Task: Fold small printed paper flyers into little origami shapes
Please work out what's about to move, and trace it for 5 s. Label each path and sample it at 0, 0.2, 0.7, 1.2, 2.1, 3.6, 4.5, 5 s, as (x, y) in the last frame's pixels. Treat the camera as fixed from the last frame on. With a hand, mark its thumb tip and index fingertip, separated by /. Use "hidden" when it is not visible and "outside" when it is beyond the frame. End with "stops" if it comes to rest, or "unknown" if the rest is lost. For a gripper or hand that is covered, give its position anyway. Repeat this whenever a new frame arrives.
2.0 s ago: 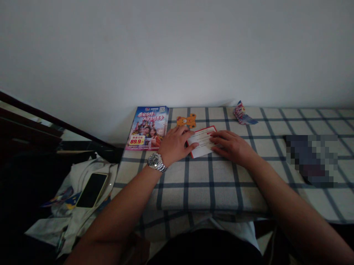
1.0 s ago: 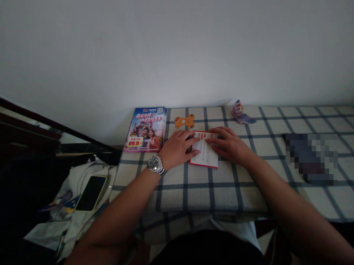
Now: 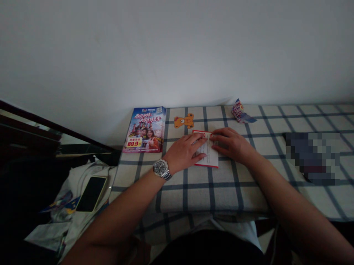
right hand: (214, 146)/(209, 141) (214, 146)/(209, 141) (217, 143)/(212, 139) (219, 142)/(217, 142) (219, 133)/(219, 135) (219, 144)/(217, 141) (220, 163)/(217, 154) (221, 165)/(217, 154)

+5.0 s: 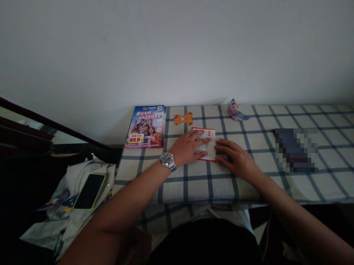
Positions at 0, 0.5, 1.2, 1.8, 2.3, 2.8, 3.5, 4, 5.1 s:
small red and white printed flyer: (204, 144) (197, 140) (196, 140) (196, 140) (197, 140) (196, 140) (196, 141) (195, 140) (197, 137)
left hand: (206, 153)/(210, 140) (199, 147)/(203, 135) (208, 154)/(203, 136) (208, 154)/(203, 136) (208, 154)/(203, 136) (208, 153)/(203, 135) (198, 142)/(203, 136) (191, 134)/(196, 135) (198, 145)/(199, 145)
right hand: (218, 159)/(214, 149) (217, 147)/(215, 145) (209, 137)/(208, 137) (207, 126)/(206, 127) (208, 129)/(208, 130) (209, 140)/(208, 139) (211, 154)/(208, 151) (210, 156)/(208, 151) (211, 147)/(209, 146)

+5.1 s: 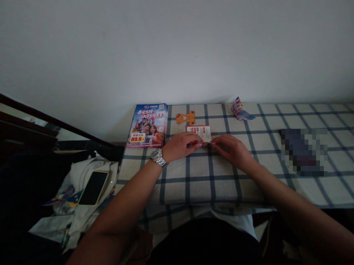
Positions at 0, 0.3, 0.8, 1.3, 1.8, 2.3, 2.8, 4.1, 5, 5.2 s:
left hand: (201, 145)/(201, 145) (200, 145)/(202, 139) (198, 140)/(199, 135) (196, 138)/(196, 130) (196, 138)/(197, 129) (196, 137)/(197, 132) (196, 134)/(198, 130) (198, 135)/(199, 131) stops
right hand: (214, 147)/(212, 146) (215, 143)/(214, 143) (213, 140)/(213, 141) (211, 137)/(212, 138) (210, 137)/(208, 128) (211, 138)/(209, 133) (211, 133)/(209, 130) (213, 131)/(211, 130) stops

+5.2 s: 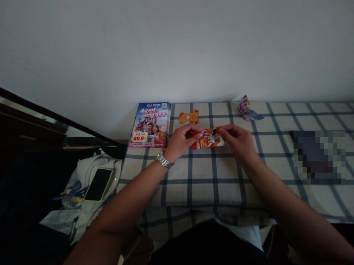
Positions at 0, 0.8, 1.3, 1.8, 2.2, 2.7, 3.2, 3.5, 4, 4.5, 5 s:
right hand: (218, 130)/(217, 130) (218, 130)/(217, 130) (214, 134)/(214, 134) (215, 135)/(212, 134) (214, 135)/(212, 133) (214, 135)/(212, 133) (213, 134)/(213, 134) (213, 134)/(213, 133) (213, 135)/(212, 134) (214, 135)/(211, 136) (210, 137)/(210, 136)

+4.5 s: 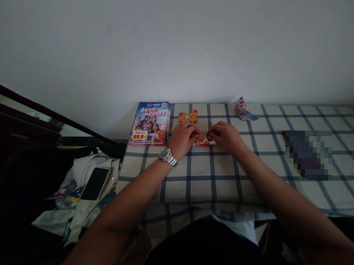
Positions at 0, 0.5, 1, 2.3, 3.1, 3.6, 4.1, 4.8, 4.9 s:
left hand: (197, 136)/(198, 135) (198, 135)/(198, 137) (200, 137)/(198, 139) (203, 142)/(199, 136) stops
right hand: (212, 134)/(209, 135) (208, 137)/(208, 136) (208, 138)/(207, 136) (206, 144)/(206, 136) (211, 145)/(207, 135) (212, 143)/(207, 134) (210, 143)/(208, 130) (211, 141)/(210, 135) (212, 140)/(211, 134)

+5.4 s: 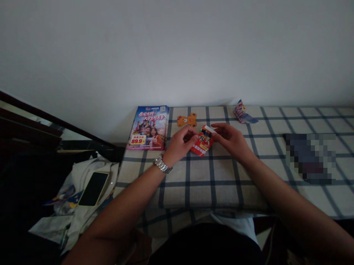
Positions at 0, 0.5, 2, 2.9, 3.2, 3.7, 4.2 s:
small red and white printed flyer: (203, 141) (205, 147) (208, 149) stops
left hand: (198, 137)/(196, 136) (200, 136)/(201, 130) (202, 139)/(201, 136) stops
right hand: (211, 136)/(211, 128) (209, 138)/(209, 138) (211, 139)/(211, 141) (216, 136)/(210, 135) (216, 136)/(211, 135) (214, 138)/(209, 142) (215, 138)/(211, 139)

